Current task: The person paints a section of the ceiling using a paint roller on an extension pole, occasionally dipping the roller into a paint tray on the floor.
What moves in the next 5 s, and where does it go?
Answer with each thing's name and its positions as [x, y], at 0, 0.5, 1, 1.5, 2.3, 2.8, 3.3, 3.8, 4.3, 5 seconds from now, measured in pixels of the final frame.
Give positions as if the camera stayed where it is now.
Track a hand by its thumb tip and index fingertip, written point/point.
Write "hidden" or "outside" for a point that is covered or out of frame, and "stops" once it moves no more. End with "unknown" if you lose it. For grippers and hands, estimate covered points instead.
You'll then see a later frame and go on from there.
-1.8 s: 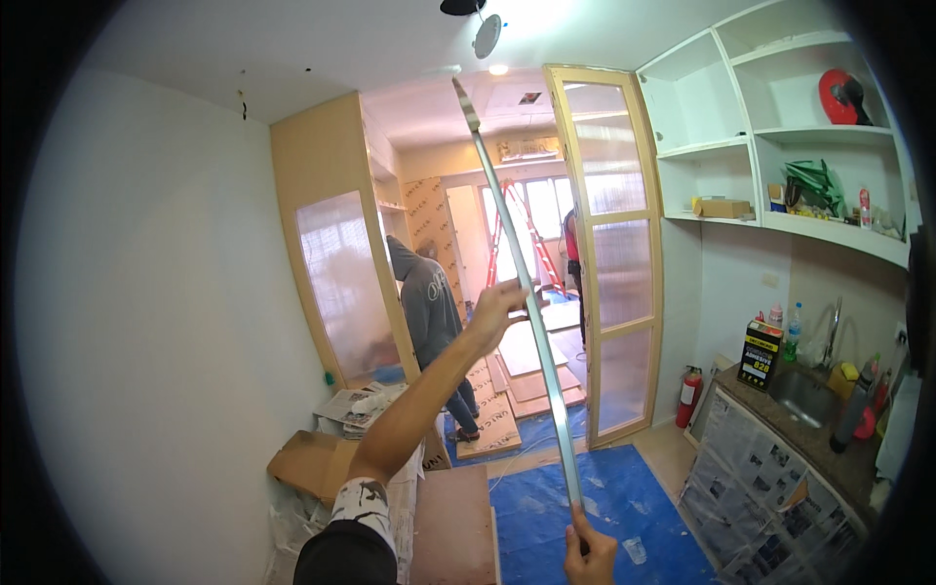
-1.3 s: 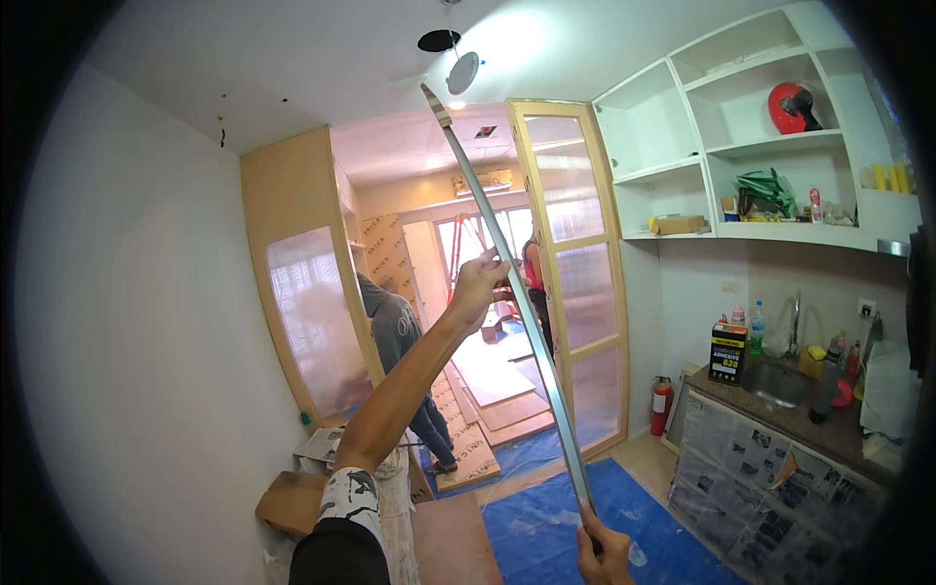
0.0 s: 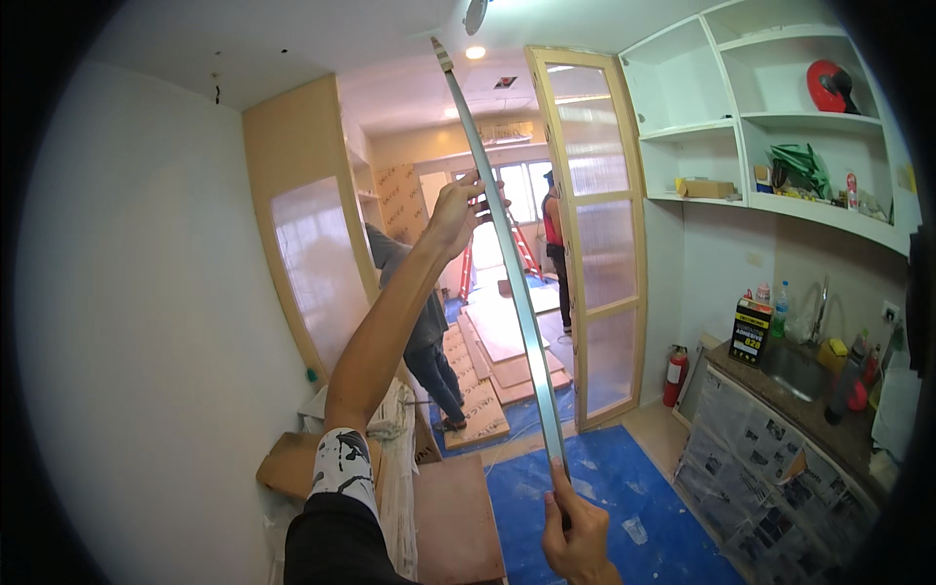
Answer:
paint roller on silver extension pole: [513, 271] [543, 301] [542, 397] [489, 311] [533, 579] outside [557, 453] [548, 315] [551, 242] [560, 223]
left hand: [483, 180]/[495, 173] [517, 221]/[535, 209] [513, 308]/[526, 287] [452, 196]/[463, 187] outside outside/[593, 583] [530, 371]/[543, 359] [523, 245]/[536, 248] [526, 174]/[535, 174] [531, 160]/[541, 164]
right hand: [553, 499]/[560, 461] outside/[579, 580] outside [544, 560]/[551, 526] outside outside outside [589, 529]/[595, 498] [589, 405]/[592, 373] [597, 368]/[597, 342]

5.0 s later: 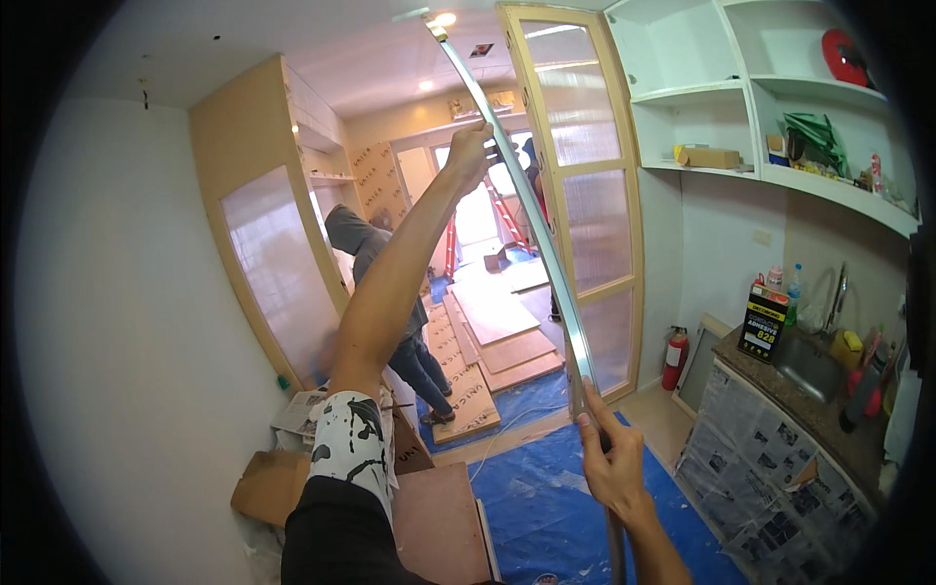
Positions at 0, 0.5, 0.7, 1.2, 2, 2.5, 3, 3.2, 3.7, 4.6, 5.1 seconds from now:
paint roller on silver extension pole: [532, 209] [553, 210] [605, 246] [574, 247] [611, 290] [659, 375] [583, 264] [541, 224] [542, 221] [694, 263] [738, 295]
left hand: [491, 124]/[506, 128] [508, 124]/[523, 133] [547, 142]/[567, 156] [526, 155]/[541, 161] [579, 192]/[595, 197] [652, 272]/[656, 249] [537, 170]/[550, 172] [507, 152]/[519, 154] [514, 165]/[521, 167] [670, 179]/[665, 175] [729, 208]/[718, 202]
right hand: [587, 421]/[589, 383] [616, 433]/[618, 396] [656, 529]/[655, 513] [634, 527]/[635, 503] [638, 548]/[640, 537] outside [634, 531]/[635, 515] [598, 451]/[602, 415] [598, 394]/[599, 364] [718, 520]/[718, 514] [747, 559]/[749, 553]

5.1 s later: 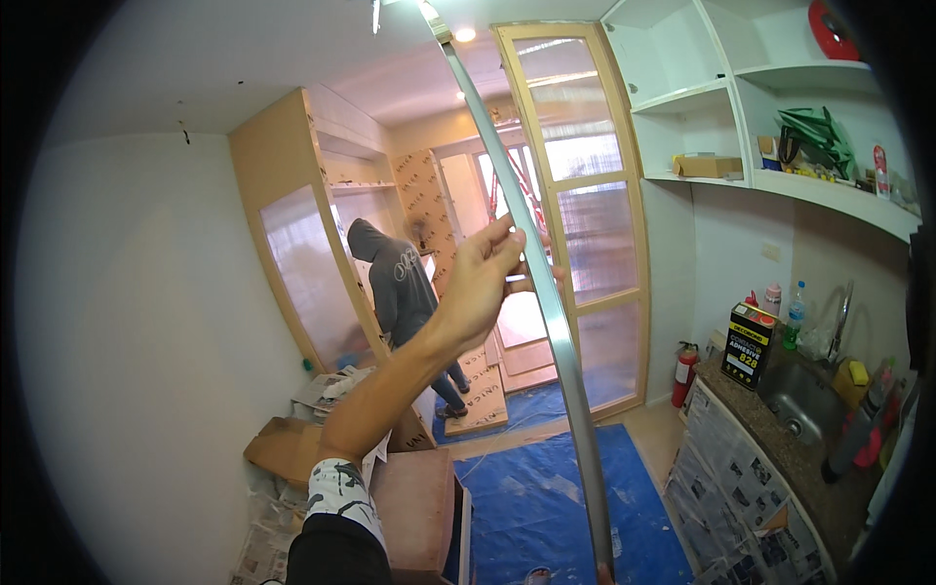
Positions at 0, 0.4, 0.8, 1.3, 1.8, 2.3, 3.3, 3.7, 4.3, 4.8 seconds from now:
paint roller on silver extension pole: [553, 314] [518, 249] [521, 222] [564, 226] [576, 219] [585, 214] [728, 319] [671, 257] [601, 213] [601, 217]
left hand: [525, 233]/[542, 225] [490, 174]/[500, 171] [500, 172]/[509, 173] [542, 176]/[550, 181] [552, 166]/[559, 169] [559, 158]/[567, 163] [716, 218]/[717, 216] [618, 156]/[623, 160] [569, 151]/[577, 153] [571, 156]/[577, 158]
right hand: outside [560, 448]/[561, 434] [560, 363]/[562, 334] [599, 364]/[603, 337] [611, 358]/[614, 331] [619, 357]/[622, 331] outside [702, 505]/[713, 471] [643, 398]/[643, 375] [641, 387]/[640, 367]

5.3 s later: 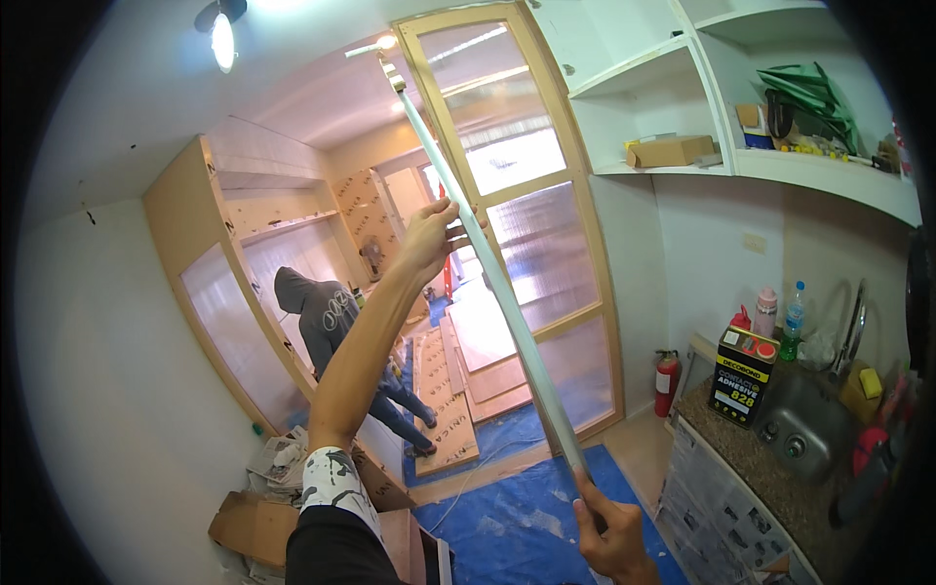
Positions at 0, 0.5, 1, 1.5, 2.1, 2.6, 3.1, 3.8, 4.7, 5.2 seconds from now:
paint roller on silver extension pole: [499, 285] [497, 257] [495, 248] [500, 260] [491, 253] [516, 366] outside outside [740, 512] [580, 257]
left hand: [456, 202]/[470, 205] [454, 178]/[466, 180] [452, 166]/[467, 169] [454, 168]/[472, 167] [446, 162]/[463, 161] [444, 183]/[477, 182] unknown
right hand: [580, 506]/[579, 470] [571, 466]/[574, 428] [572, 481]/[573, 443] [584, 530]/[586, 506] [572, 500]/[575, 462] outside unknown

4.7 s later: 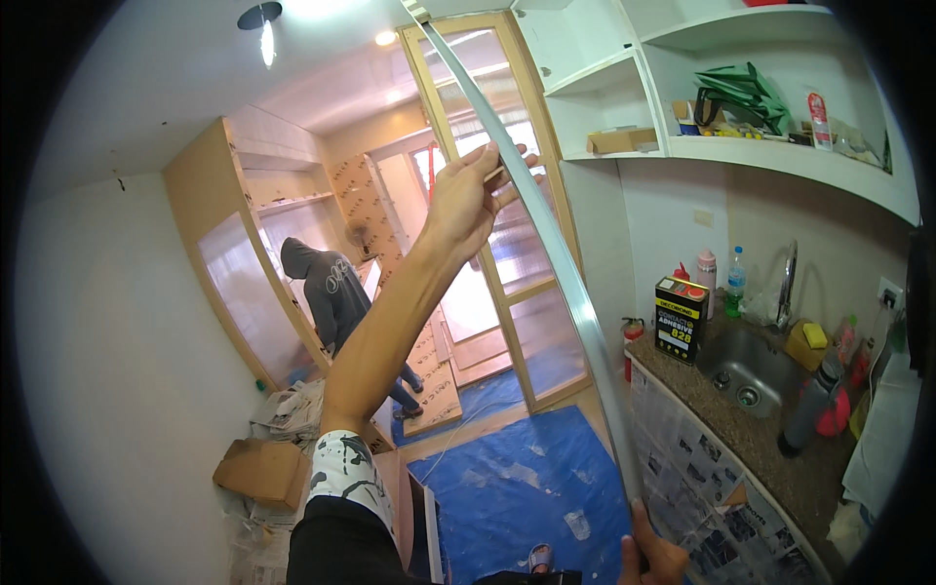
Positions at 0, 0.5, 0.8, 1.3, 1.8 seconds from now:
paint roller on silver extension pole: [556, 249] [516, 196] [524, 191] [626, 298] [650, 395]
left hand: [492, 139]/[518, 145] [480, 129]/[492, 133] [486, 126]/[497, 130] [619, 206]/[635, 215] [736, 419]/[742, 357]
right hand: [633, 551]/[640, 520] [575, 377]/[576, 344] [588, 369]/[588, 338] [670, 576]/[672, 565] outside

